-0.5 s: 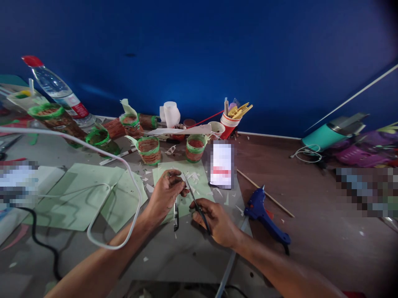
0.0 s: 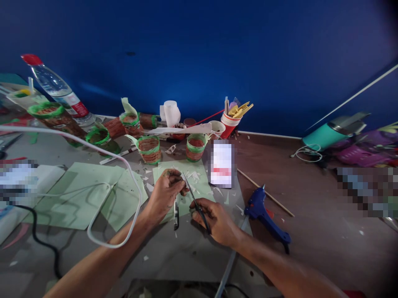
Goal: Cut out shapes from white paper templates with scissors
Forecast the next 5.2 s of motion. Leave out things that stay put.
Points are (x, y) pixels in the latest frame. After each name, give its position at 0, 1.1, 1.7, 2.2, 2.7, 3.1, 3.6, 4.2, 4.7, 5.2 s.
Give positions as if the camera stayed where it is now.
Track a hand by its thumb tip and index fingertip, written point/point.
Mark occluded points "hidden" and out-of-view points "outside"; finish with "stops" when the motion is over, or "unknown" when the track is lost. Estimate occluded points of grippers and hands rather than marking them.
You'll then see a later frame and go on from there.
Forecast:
small white paper cutout: (183, 177) (182, 177) (184, 177) (183, 178) (186, 182) (187, 182) (185, 181) (187, 184) stops
left hand: (187, 181)/(179, 175) (187, 182)/(178, 174) (189, 183)/(180, 174) (188, 184)/(179, 175) (189, 180)/(185, 184) (190, 182)/(187, 188) (188, 186)/(185, 192) (187, 191)/(186, 194) stops

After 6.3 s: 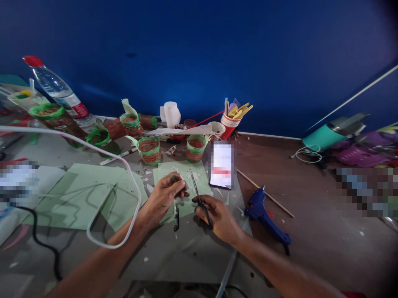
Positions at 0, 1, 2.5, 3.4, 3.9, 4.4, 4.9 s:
black-handled scissors: (200, 200) (202, 198) (207, 193) stops
small white paper cutout: (185, 184) (161, 165) (169, 171) (168, 172) hidden hidden hidden
left hand: (186, 183)/(183, 185) (164, 169)/(162, 164) (167, 174)/(169, 170) stops
right hand: (193, 209)/(192, 204) (200, 209)/(201, 197) (204, 211)/(204, 198) (207, 210)/(206, 202) (208, 208)/(199, 193) (201, 212)/(196, 199) (202, 205)/(198, 195)

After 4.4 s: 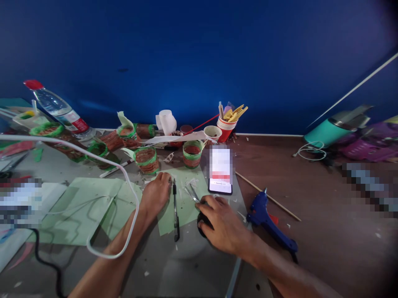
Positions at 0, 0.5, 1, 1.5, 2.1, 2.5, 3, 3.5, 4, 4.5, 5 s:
small white paper cutout: hidden hidden hidden (169, 182) (195, 200) (197, 204) (198, 206) (196, 205) (199, 205) (195, 200) (176, 186)
left hand: (166, 182)/(169, 181) (164, 181)/(168, 179) (166, 182)/(167, 183) (169, 180)/(169, 181) (196, 205)/(198, 189) (199, 211)/(203, 197) (195, 210)/(197, 212) (191, 207)/(194, 201) (193, 209)/(199, 207) (187, 199)/(192, 202) (174, 187)/(176, 185)
right hand: (201, 221)/(195, 208) (201, 213)/(197, 203) (200, 214)/(195, 206) (201, 212)/(196, 203) (204, 211)/(196, 197) (204, 209)/(201, 212) (209, 204)/(206, 210) (208, 203)/(206, 209) (204, 207)/(202, 210) stops

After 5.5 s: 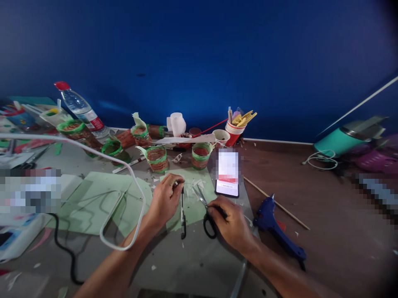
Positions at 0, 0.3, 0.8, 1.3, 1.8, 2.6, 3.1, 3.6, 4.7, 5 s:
large white paper sheet with QR code: (186, 140) (186, 140) (186, 140) (186, 140) (186, 140) (185, 140) (189, 140) (188, 139) (207, 134) (197, 149)
left hand: (181, 184)/(184, 184) (181, 189)/(185, 188) (139, 197)/(142, 193) (140, 200)/(145, 195) (178, 173)/(180, 164) (204, 163)/(192, 145) (199, 161)/(192, 145) (187, 159)/(182, 148) (202, 183)/(222, 170) (198, 214)/(217, 209)
right hand: (212, 208)/(208, 210) (212, 207)/(208, 211) (212, 206)/(209, 208) (213, 206)/(209, 208) (213, 205)/(209, 211) (214, 204)/(210, 208) (214, 204)/(210, 208) (214, 205)/(210, 209) (226, 203)/(214, 203) (247, 203)/(225, 187)

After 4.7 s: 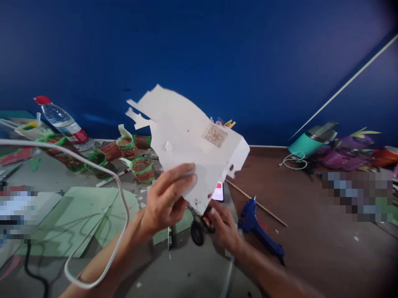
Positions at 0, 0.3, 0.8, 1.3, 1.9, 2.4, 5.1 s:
large white paper sheet with QR code: (187, 145) (179, 158) (194, 160) (180, 201) (184, 176) (200, 163) (136, 163)
left hand: (183, 191)/(198, 178) (182, 222)/(198, 215) (179, 207)/(171, 187) (175, 194)/(171, 190) (175, 193)/(176, 184) (179, 205)/(185, 197) (151, 203)/(133, 218)
right hand: (209, 209)/(198, 209) (224, 207)/(207, 193) (213, 195)/(211, 198) unknown

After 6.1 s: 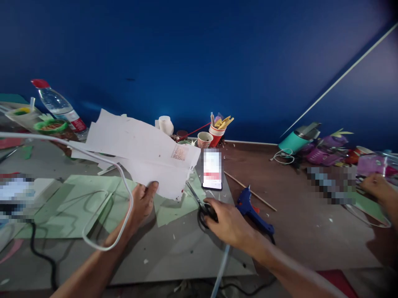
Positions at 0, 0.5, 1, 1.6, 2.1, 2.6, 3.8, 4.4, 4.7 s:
black-handled scissors: (200, 203) (209, 200) (204, 185) (196, 201) (197, 203) (208, 196) (199, 206) (202, 204) (205, 201)
large white paper sheet with QR code: (146, 155) (154, 153) (162, 151) (171, 158) (178, 161) (181, 166) (187, 167) (184, 168) (177, 166)
right hand: (208, 216)/(203, 202) (228, 230)/(206, 210) (217, 204)/(196, 193) (206, 215)/(191, 210) (210, 215)/(192, 215) (222, 216)/(200, 203) (213, 222)/(197, 220) (219, 216)/(198, 216) (226, 214)/(202, 214)

